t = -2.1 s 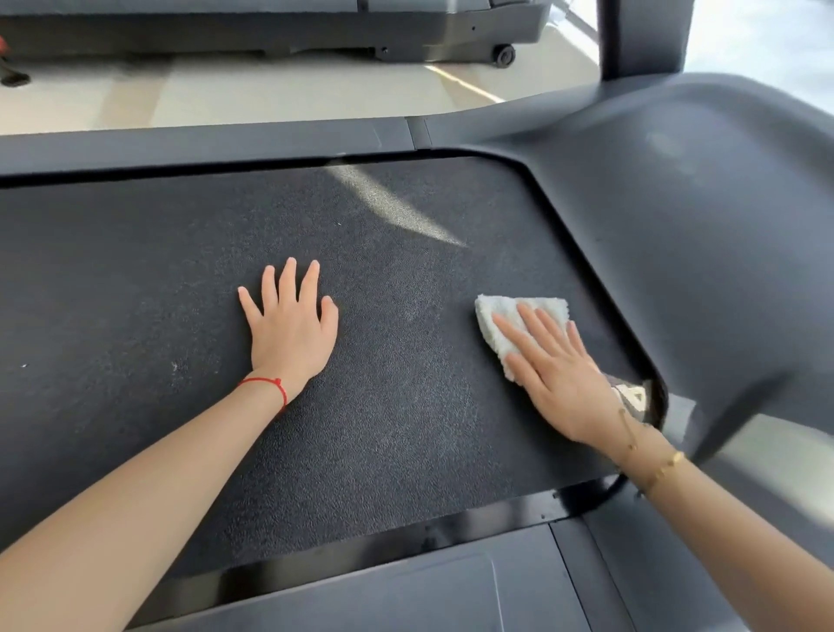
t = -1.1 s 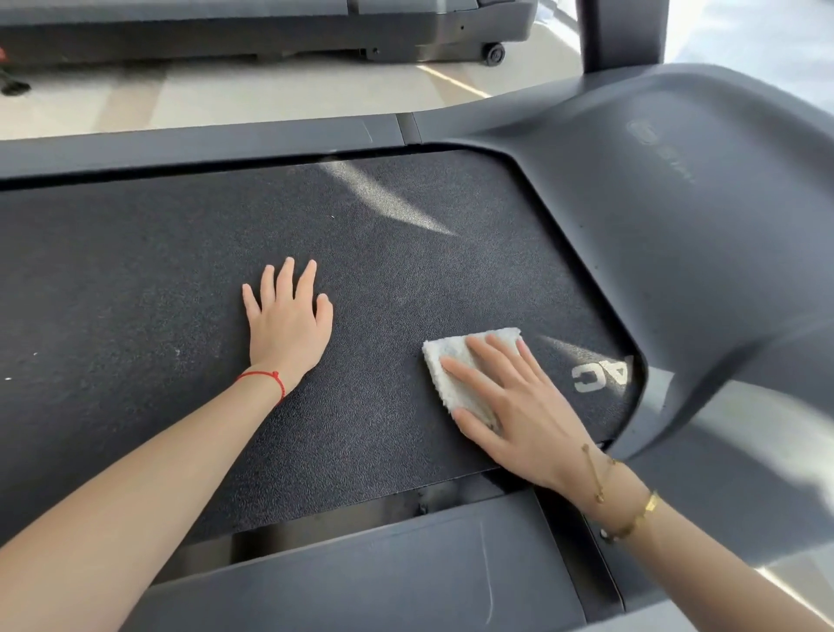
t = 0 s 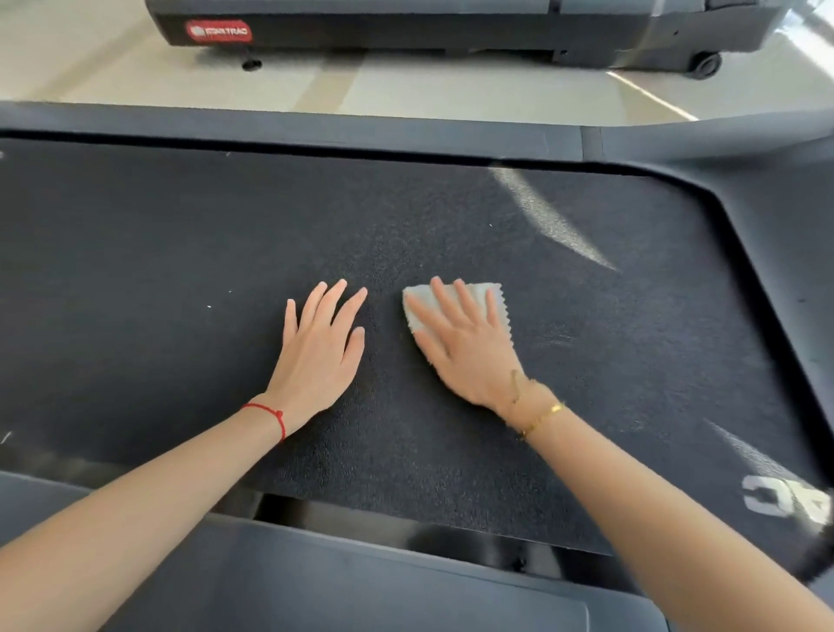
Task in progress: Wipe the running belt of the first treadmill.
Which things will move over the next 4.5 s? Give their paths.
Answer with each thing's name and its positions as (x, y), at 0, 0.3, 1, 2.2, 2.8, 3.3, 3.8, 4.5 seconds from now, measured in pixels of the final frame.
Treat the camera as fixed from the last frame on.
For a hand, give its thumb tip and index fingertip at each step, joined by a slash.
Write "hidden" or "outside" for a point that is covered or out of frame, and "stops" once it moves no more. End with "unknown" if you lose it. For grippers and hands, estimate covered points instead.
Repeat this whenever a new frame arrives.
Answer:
light grey cleaning cloth: (457, 317) (528, 243) (501, 202) (595, 373) (574, 400) (353, 414) (312, 345) (333, 309)
left hand: (356, 327)/(358, 287) (356, 305)/(355, 266) (356, 303)/(354, 265) (354, 310)/(354, 272) (351, 317)/(353, 277) (315, 327)/(327, 288) (240, 303)/(240, 267) (236, 304)/(236, 267)
right hand: (425, 330)/(416, 293) (503, 247)/(499, 222) (469, 201)/(472, 182) (558, 371)/(566, 334) (533, 399)/(543, 357) (330, 440)/(325, 391) (287, 371)/(282, 334) (315, 319)/(310, 287)

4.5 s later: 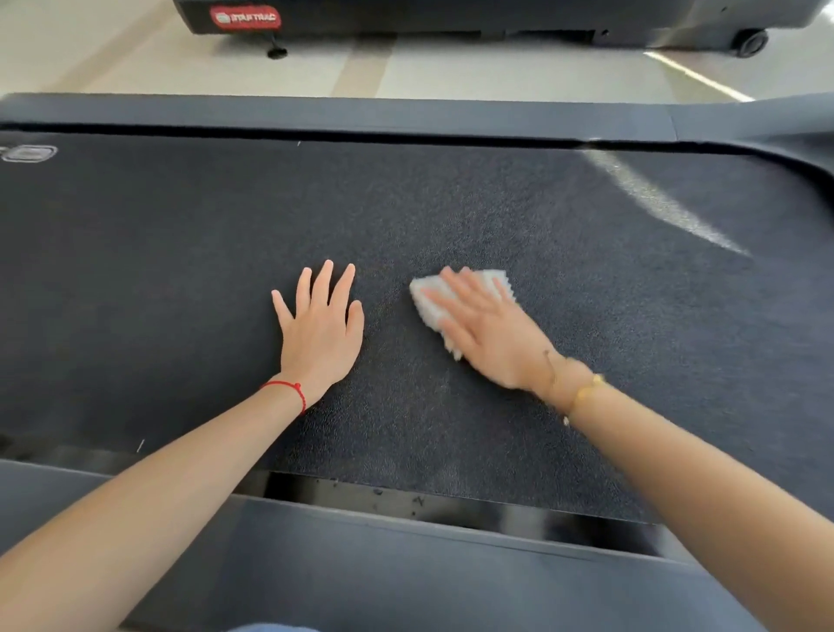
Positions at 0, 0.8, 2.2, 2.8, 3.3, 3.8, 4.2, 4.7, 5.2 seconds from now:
light grey cleaning cloth: (461, 304) (463, 286) (331, 240) (338, 190) (358, 262) (420, 312) (256, 375) (235, 303) (266, 268)
left hand: (352, 301)/(345, 263) (340, 314)/(339, 275) (263, 274)/(261, 239) (261, 274)/(259, 239) (262, 275)/(261, 239) (262, 278)/(260, 240) (231, 286)/(238, 250) (168, 286)/(170, 248) (154, 298)/(152, 262)
right hand: (447, 315)/(432, 282) (435, 297)/(426, 267) (311, 254)/(301, 229) (318, 198)/(313, 180) (336, 273)/(332, 244) (396, 318)/(401, 283) (237, 407)/(230, 366) (208, 323)/(205, 289) (236, 281)/(237, 252)

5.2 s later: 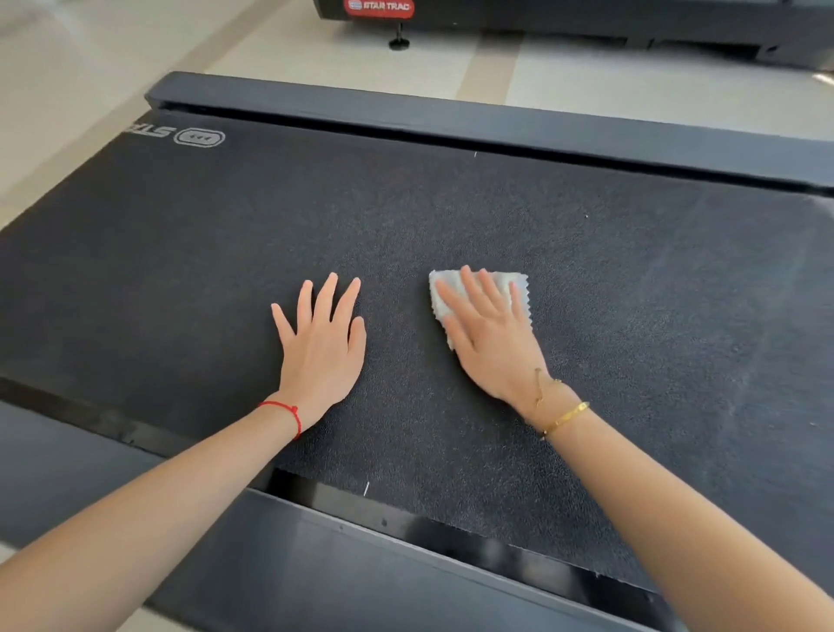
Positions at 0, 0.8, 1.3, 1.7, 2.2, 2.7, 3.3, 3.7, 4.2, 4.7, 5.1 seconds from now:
light grey cleaning cloth: (480, 304) (415, 248) (434, 196) (387, 258) (362, 336) (396, 376) (362, 314) (266, 342) (260, 325) (345, 198) (281, 174)
left hand: (355, 319)/(352, 278) (288, 290)/(282, 253) (286, 291)/(282, 254) (287, 291)/(282, 255) (282, 297)/(280, 257) (266, 307)/(272, 267) (256, 304)/(264, 266) (196, 291)/(196, 254) (196, 293)/(197, 256) (188, 263)/(188, 230) (170, 239)/(169, 206)
right hand: (451, 315)/(444, 280) (388, 259)/(383, 231) (406, 199)/(406, 181) (370, 270)/(360, 240) (340, 354)/(334, 315) (373, 393)/(375, 347) (338, 324)/(340, 286) (251, 367)/(240, 330) (235, 352)/(226, 316) (318, 200)/(325, 179) (259, 174)/(260, 159)

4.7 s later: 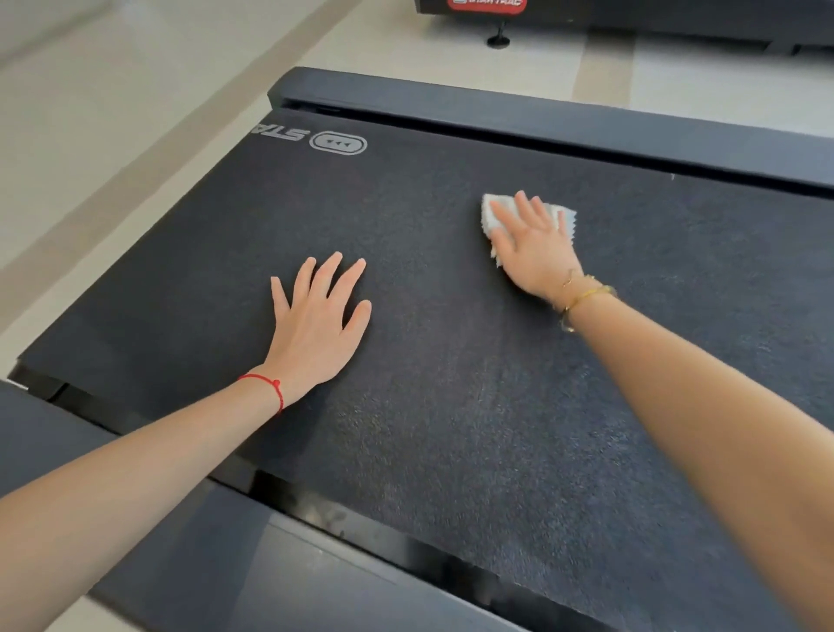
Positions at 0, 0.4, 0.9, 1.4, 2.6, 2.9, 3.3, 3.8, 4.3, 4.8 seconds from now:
light grey cleaning cloth: (528, 227) (445, 194) (423, 218) (465, 254) (349, 376) (347, 320) (318, 294) (288, 300) (304, 344) (284, 342)
left hand: (362, 299)/(357, 258) (335, 268)/(329, 228) (334, 269)/(331, 229) (318, 285)/(320, 244) (289, 328)/(303, 282) (253, 314)/(264, 269) (207, 301)/(217, 261) (208, 302)/(219, 263) (226, 328)/(239, 291) (213, 346)/(231, 310)
right hand: (498, 229)/(499, 203) (424, 194)/(418, 175) (398, 228)/(393, 200) (438, 262)/(434, 231) (330, 401)/(333, 352) (316, 325)/(323, 286) (300, 306)/(298, 270) (258, 316)/(258, 276) (302, 346)/(353, 297) (305, 346)/(307, 333)

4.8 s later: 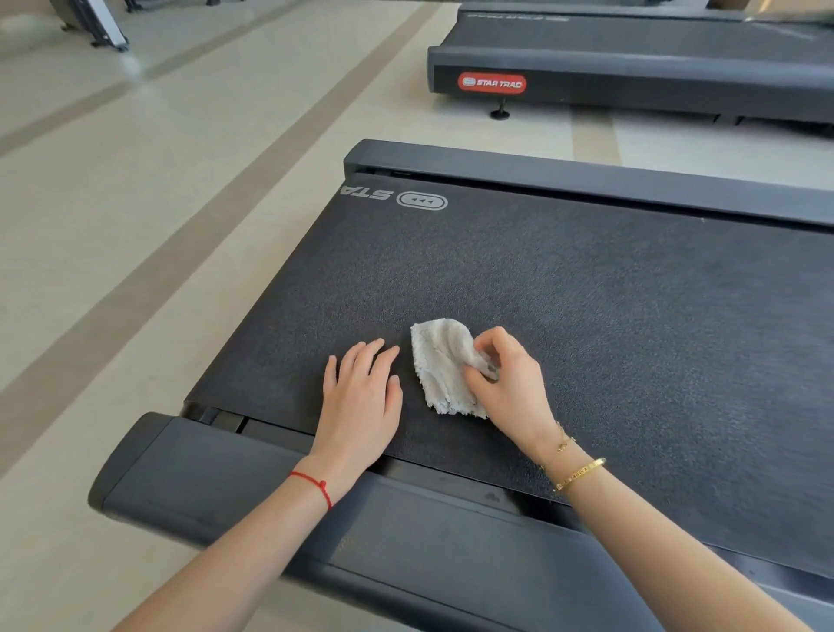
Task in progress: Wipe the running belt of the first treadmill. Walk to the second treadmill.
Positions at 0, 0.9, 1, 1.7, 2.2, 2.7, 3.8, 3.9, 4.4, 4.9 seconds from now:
light grey cleaning cloth: (453, 367) (464, 362) (461, 346) hidden hidden hidden hidden hidden outside outside
left hand: (390, 375)/(393, 345) (387, 348)/(394, 318) (373, 330)/(379, 298) unknown
right hand: (471, 369)/(476, 357) (472, 349)/(473, 329) (464, 335)/(465, 313) unknown

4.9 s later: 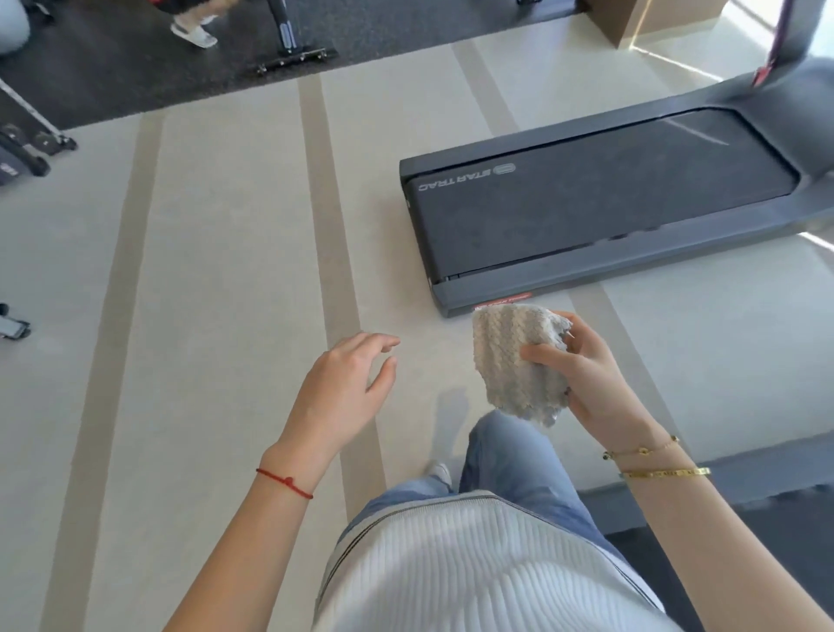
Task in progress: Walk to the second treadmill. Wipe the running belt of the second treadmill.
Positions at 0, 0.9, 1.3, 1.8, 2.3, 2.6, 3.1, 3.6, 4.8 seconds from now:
light grey cleaning cloth: (521, 361) (560, 115) (512, 141) (477, 220) (482, 221) (480, 210) (469, 199) (452, 187) (445, 192)
left hand: (387, 359)/(396, 343) (479, 113)/(478, 112) (459, 137)/(458, 136) (451, 225)/(450, 222) (449, 234)/(444, 226) stops
right hand: (525, 352)/(529, 320) (562, 104)/(558, 101) (513, 132)/(510, 132) (476, 214)/(474, 212) (476, 231)/(470, 219) (473, 218)/(466, 208) (465, 202)/(458, 195) (448, 191)/(441, 184) (442, 198)/(433, 192)

